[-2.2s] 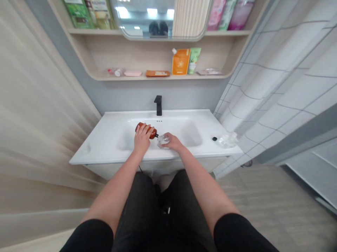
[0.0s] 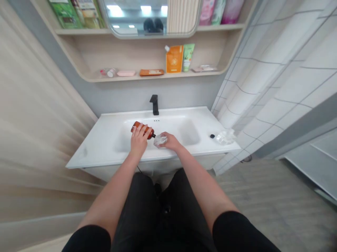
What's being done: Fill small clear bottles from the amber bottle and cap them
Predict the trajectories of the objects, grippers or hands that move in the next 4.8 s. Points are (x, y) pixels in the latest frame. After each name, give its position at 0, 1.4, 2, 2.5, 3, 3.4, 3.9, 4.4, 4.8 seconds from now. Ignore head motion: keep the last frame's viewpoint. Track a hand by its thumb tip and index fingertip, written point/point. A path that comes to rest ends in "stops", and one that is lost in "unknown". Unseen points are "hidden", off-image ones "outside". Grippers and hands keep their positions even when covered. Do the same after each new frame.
amber bottle: (144, 130) (151, 118) (154, 114) (151, 117) (113, 131) (105, 132) (95, 133) stops
white pump cap with tube: (85, 152) (85, 152) (85, 152) (85, 152) (85, 152) (97, 148) (112, 143) (128, 138) (149, 131)
left hand: (145, 136)/(152, 129) (153, 127)/(161, 123) (156, 127)/(164, 124) (151, 126)/(161, 121) (120, 132)/(109, 128) unknown
right hand: (158, 147)/(160, 137) (158, 142)/(161, 132) (159, 141)/(162, 131) (159, 141)/(162, 131) (160, 141)/(164, 132) (160, 142)/(163, 133) stops

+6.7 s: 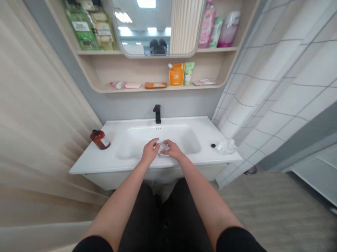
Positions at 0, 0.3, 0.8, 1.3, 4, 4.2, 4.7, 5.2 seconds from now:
small clear square bottle: (164, 149) (164, 149) (164, 148) (164, 148) (209, 134) stops
white pump cap with tube: (158, 144) (159, 144) (159, 143) (160, 143) (214, 129) stops
black screw cap: (213, 146) (213, 146) (213, 146) (213, 146) (203, 144) (172, 150) (147, 155) (93, 129)
left hand: (159, 144)/(160, 139) (159, 144)/(160, 139) (159, 143)/(160, 138) (159, 144)/(161, 139) (147, 153)/(146, 155) (151, 152)/(152, 147) (148, 157)/(149, 153) (93, 129)/(91, 127)
right hand: (161, 152)/(163, 144) (161, 152)/(163, 144) (161, 152)/(164, 143) (161, 152)/(164, 144) (199, 145)/(199, 144) (171, 149)/(170, 149) (149, 153)/(148, 157) (166, 151)/(167, 151)

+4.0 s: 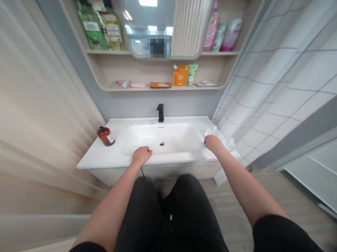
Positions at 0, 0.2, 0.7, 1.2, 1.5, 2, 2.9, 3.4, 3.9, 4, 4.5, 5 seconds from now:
amber bottle: (106, 137) (106, 137) (106, 137) (106, 137) (106, 137) (118, 136) (168, 167) (172, 172) (216, 144) stops
black screw cap: (205, 142) (176, 147) (153, 151) (101, 125) (101, 127) (110, 128) (162, 157) (163, 164) (219, 137) (221, 137) (223, 135) (223, 135)
left hand: (151, 150)/(150, 152) (155, 149)/(157, 144) (154, 154)/(155, 150) (101, 126)/(99, 124) (102, 128)/(102, 127) (118, 133)/(111, 125) (160, 156)/(159, 143) (167, 162)/(165, 156) (142, 150)/(142, 150) (144, 151)/(142, 152) (145, 153)/(142, 155) (145, 152)/(142, 155)
right hand: (201, 143)/(200, 143) (175, 147)/(174, 146) (155, 149)/(154, 154) (169, 148)/(170, 148) (172, 147)/(171, 145) (171, 148)/(171, 145) (164, 180)/(165, 155) (166, 186)/(167, 159) (209, 145)/(221, 141) (211, 145)/(225, 141) (189, 154)/(189, 153) (182, 153)/(180, 151)

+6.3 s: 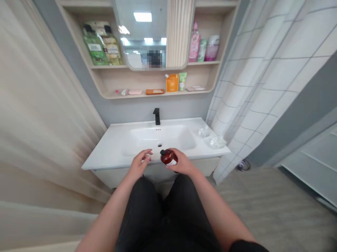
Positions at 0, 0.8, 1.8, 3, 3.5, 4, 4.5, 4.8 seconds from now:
amber bottle: (169, 157) (166, 163) (176, 142) (136, 145) (103, 145) stops
black screw cap: (162, 152) (158, 158) (115, 141) (120, 135) stops
small clear square bottle: (216, 143) (216, 143) (216, 143) (216, 143) (216, 143) (211, 143) (167, 166) (162, 170)
white pump cap with tube: (221, 138) (221, 138) (221, 138) (221, 138) (221, 138) (215, 141) (164, 159) (160, 163)
left hand: (149, 155)/(151, 150) (160, 158)/(161, 158) (119, 141)/(114, 142) (138, 147)/(132, 142) (110, 147)/(99, 148) (109, 152)/(106, 151) (166, 163)/(169, 157) (168, 169)/(163, 158)
right hand: (167, 166)/(167, 150) (165, 173)/(161, 158) (171, 144)/(177, 135) (154, 158)/(155, 141) (211, 141)/(226, 136) (203, 145)/(214, 141) (164, 176)/(164, 158) (159, 180)/(160, 161)

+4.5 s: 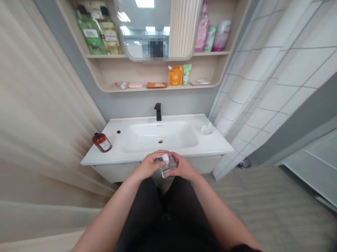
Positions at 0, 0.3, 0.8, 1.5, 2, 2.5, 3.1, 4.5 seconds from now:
small clear square bottle: (168, 166) (163, 169) (168, 166) (167, 168) (166, 165) (167, 166) (169, 160) (83, 156)
white pump cap with tube: (165, 157) (161, 162) (166, 159) (165, 160) (159, 150) (152, 157) (108, 154) hidden
left hand: (167, 162)/(170, 155) (169, 169)/(164, 157) (169, 169)/(163, 149) (166, 165)/(166, 155) (162, 154)/(162, 146) (154, 159)/(154, 153) (111, 155)/(108, 155) (91, 160)/(81, 153)
right hand: (165, 176)/(165, 156) (160, 180)/(161, 160) (163, 177)/(166, 158) (163, 179)/(165, 159) (162, 176)/(166, 158) (162, 176)/(166, 158) (165, 169)/(169, 154) (102, 147)/(106, 131)

